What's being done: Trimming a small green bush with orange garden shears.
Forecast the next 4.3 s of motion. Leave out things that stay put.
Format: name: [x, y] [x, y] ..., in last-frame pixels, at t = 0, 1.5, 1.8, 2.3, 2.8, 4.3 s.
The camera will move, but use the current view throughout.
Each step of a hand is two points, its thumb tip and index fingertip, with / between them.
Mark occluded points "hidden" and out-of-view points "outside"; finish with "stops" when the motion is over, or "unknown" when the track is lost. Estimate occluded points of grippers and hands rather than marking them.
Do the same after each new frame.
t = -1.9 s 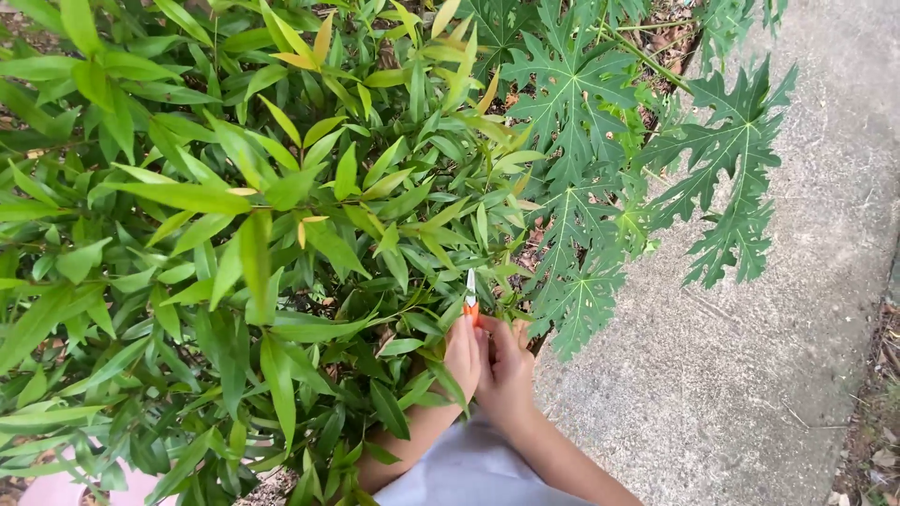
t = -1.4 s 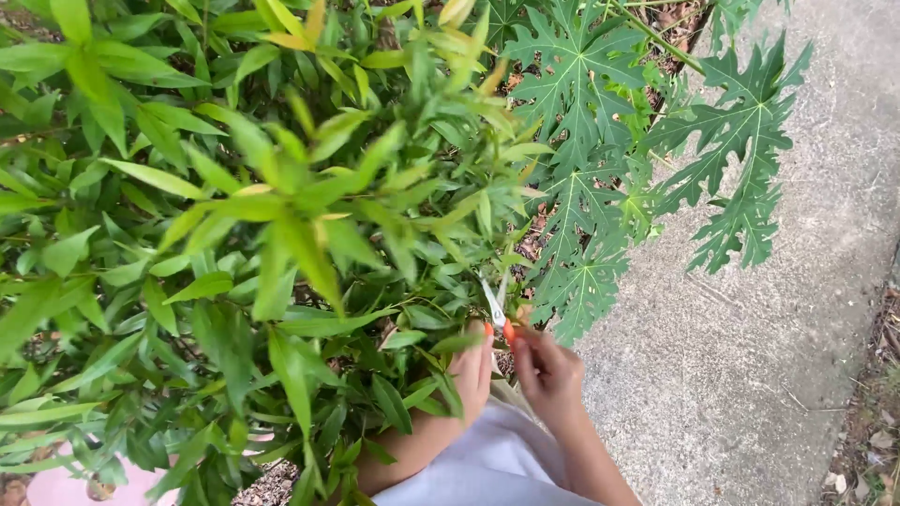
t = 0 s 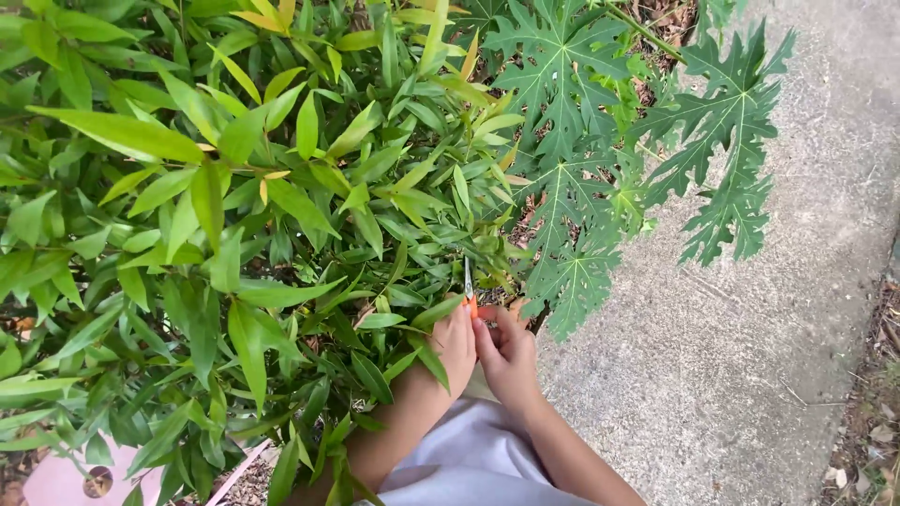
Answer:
orange-handled garden shears: [470, 298] [471, 283] [478, 297] [469, 287] [482, 297] [499, 284]
left hand: [469, 315]/[461, 317] [475, 311]/[465, 303] [477, 322]/[471, 318] [470, 316]/[466, 304] [485, 321]/[480, 310] [507, 309]/[491, 311]
right hand: [478, 325]/[473, 319] [473, 311]/[472, 310] [486, 326]/[483, 320] [472, 319]/[472, 313] [490, 326]/[488, 319] [512, 312]/[510, 302]

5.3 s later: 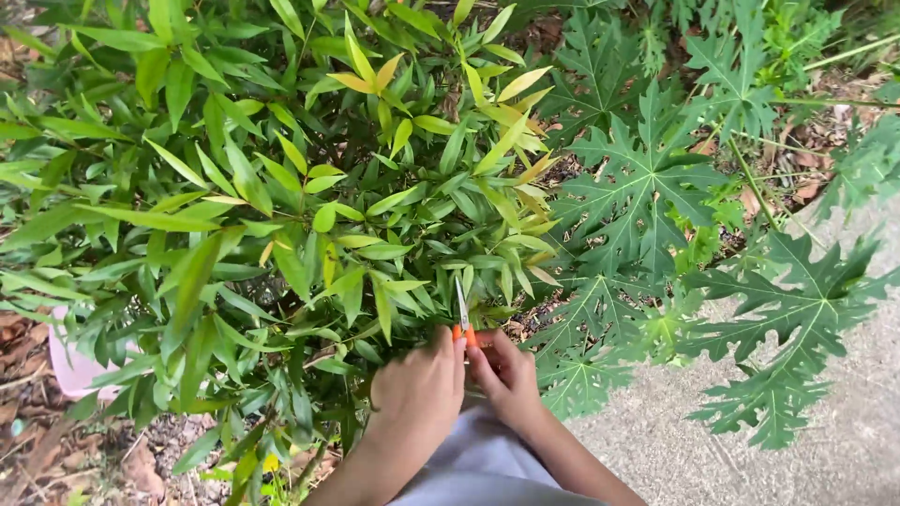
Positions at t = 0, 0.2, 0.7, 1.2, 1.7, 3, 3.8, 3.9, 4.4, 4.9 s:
orange-handled garden shears: [464, 323] [459, 319] [468, 307] [479, 297] [473, 293] [477, 309] [469, 348] [465, 341] [460, 324] [455, 331]
left hand: [461, 345]/[444, 352] [460, 341]/[442, 349] [468, 332]/[451, 333] [483, 326]/[462, 309] [480, 323]/[459, 305] [474, 334]/[460, 342] [466, 380]/[456, 376] [462, 374]/[453, 371] [455, 351]/[448, 355] [459, 359]/[449, 357]
right hand: [472, 350]/[469, 344] [468, 345]/[464, 337] [476, 334]/[473, 318] [489, 329]/[486, 309] [483, 321]/[480, 307] [495, 331]/[492, 316] [486, 372]/[484, 352] [481, 368]/[480, 349] [476, 352]/[475, 334] [473, 363]/[468, 345]

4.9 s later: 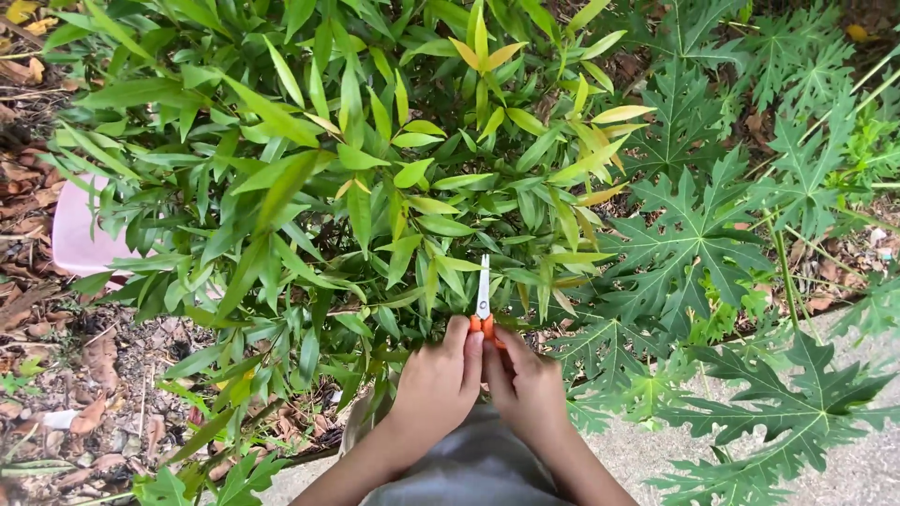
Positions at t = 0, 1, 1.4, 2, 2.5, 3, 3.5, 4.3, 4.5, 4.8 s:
orange-handled garden shears: [482, 312] [472, 297] [473, 299] [487, 303] [487, 285] [471, 282] [471, 300] [451, 316] [443, 315] [435, 306]
left hand: [479, 338]/[469, 334] [460, 317]/[454, 320] [466, 321]/[459, 318] [467, 320]/[461, 320] [471, 303]/[466, 303] [460, 300]/[451, 306] [454, 311]/[449, 316] [431, 336]/[428, 340] [422, 337]/[416, 336] [418, 327]/[418, 325]
right hand: [489, 348]/[490, 329] [487, 326]/[492, 313] [476, 340]/[480, 318] [488, 343]/[499, 326] [485, 321]/[493, 305] [464, 323]/[475, 301] [481, 330]/[486, 317] [466, 349]/[471, 334] [453, 351]/[462, 334] [436, 348]/[446, 329]

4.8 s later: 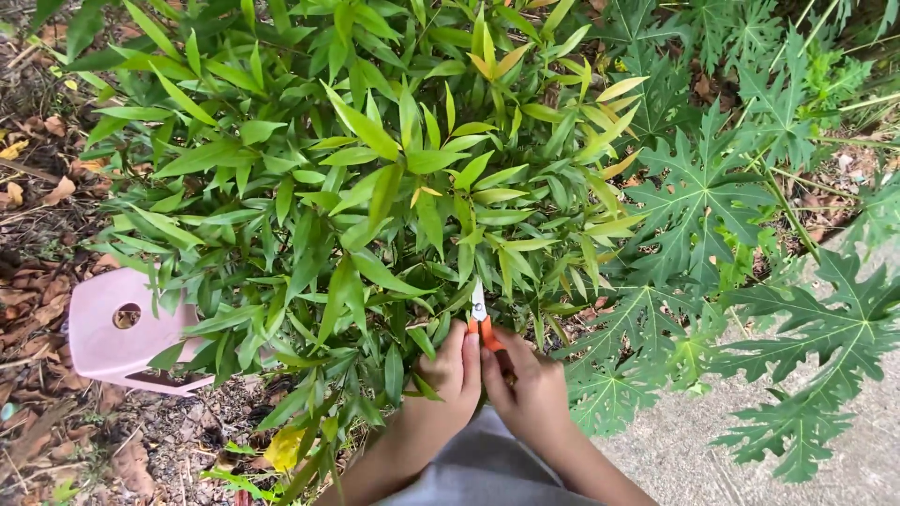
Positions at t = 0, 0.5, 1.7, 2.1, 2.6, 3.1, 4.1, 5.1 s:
orange-handled garden shears: [480, 313] [479, 316] [462, 322] [459, 298] [456, 305] [479, 359] [410, 334] [391, 324]
left hand: [473, 338]/[471, 336] [472, 342]/[467, 340] [454, 350]/[451, 333] [451, 338]/[438, 317] [453, 330]/[453, 326] [469, 390]/[463, 379] [405, 360]/[403, 359] [378, 346]/[383, 350]
right hand: [490, 355]/[493, 334] [494, 358]/[498, 332] [485, 352]/[491, 333] [478, 329]/[483, 310] [470, 346]/[470, 325] [502, 383]/[503, 365] [433, 367]/[433, 349] [416, 352]/[419, 335]

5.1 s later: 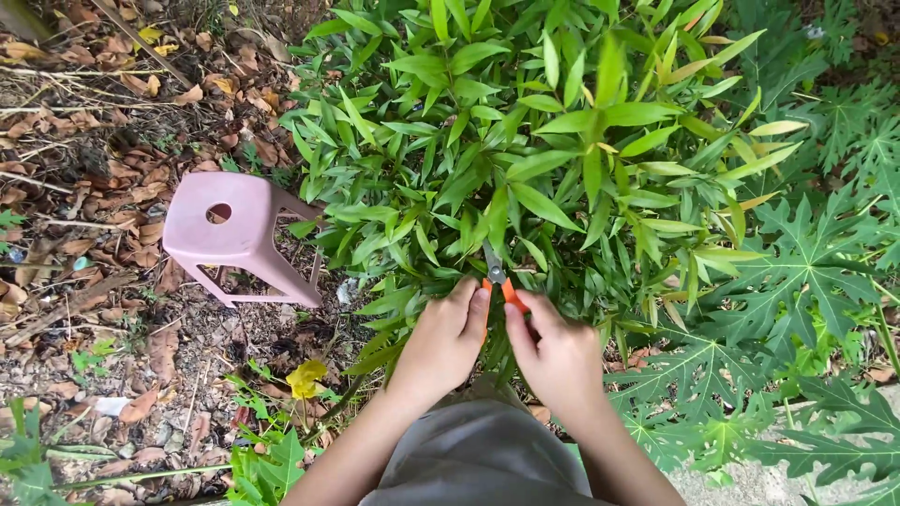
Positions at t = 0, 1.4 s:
orange-handled garden shears: [496, 277] [526, 331]
left hand: [484, 292]/[480, 299] [514, 352]/[509, 356]
right hand: [511, 310]/[518, 296] [547, 357]/[550, 338]

